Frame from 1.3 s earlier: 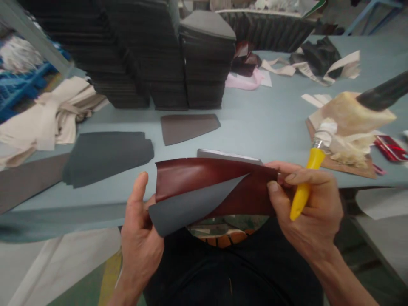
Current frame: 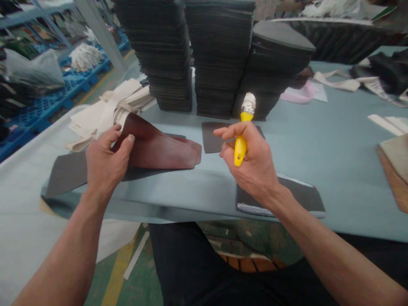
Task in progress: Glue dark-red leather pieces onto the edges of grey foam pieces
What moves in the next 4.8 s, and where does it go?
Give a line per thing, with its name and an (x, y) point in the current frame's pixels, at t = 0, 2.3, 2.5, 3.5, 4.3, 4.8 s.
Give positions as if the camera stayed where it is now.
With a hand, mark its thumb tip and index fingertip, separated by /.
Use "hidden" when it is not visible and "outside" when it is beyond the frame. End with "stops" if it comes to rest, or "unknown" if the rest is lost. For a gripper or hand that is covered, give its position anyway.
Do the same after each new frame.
yellow-handled glue brush: (244, 129) outside outside (378, 205) (364, 194) (359, 196)
dark-red leather piece: (156, 147) (287, 151) (299, 188) (286, 201) (283, 187) (283, 192)
dark-red leather piece: (167, 153) hidden (176, 150) stops
left hand: (134, 137)/(130, 139) (258, 153)/(247, 142) (265, 172)/(250, 168) (244, 187)/(236, 201) (246, 173)/(236, 182) (253, 179)/(243, 184)
right hand: (226, 149)/(223, 139) (388, 174)/(389, 176) (372, 179)/(386, 185) (339, 202)/(361, 216) (331, 193)/(352, 202) (329, 195)/(344, 200)

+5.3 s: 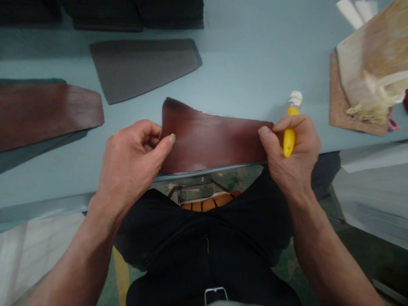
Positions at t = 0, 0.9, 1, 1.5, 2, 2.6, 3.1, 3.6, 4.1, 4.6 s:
left hand: (172, 139)/(164, 147) (172, 138)/(159, 146) (172, 139)/(158, 147) (176, 149)/(161, 154) (177, 148)/(162, 153) (177, 149)/(161, 154) (177, 150)/(164, 158) (177, 149)/(163, 156) stops
right hand: (262, 130)/(274, 133) (269, 117)/(280, 124) (268, 116)/(280, 122) (271, 118)/(282, 125) (269, 118)/(282, 127) stops

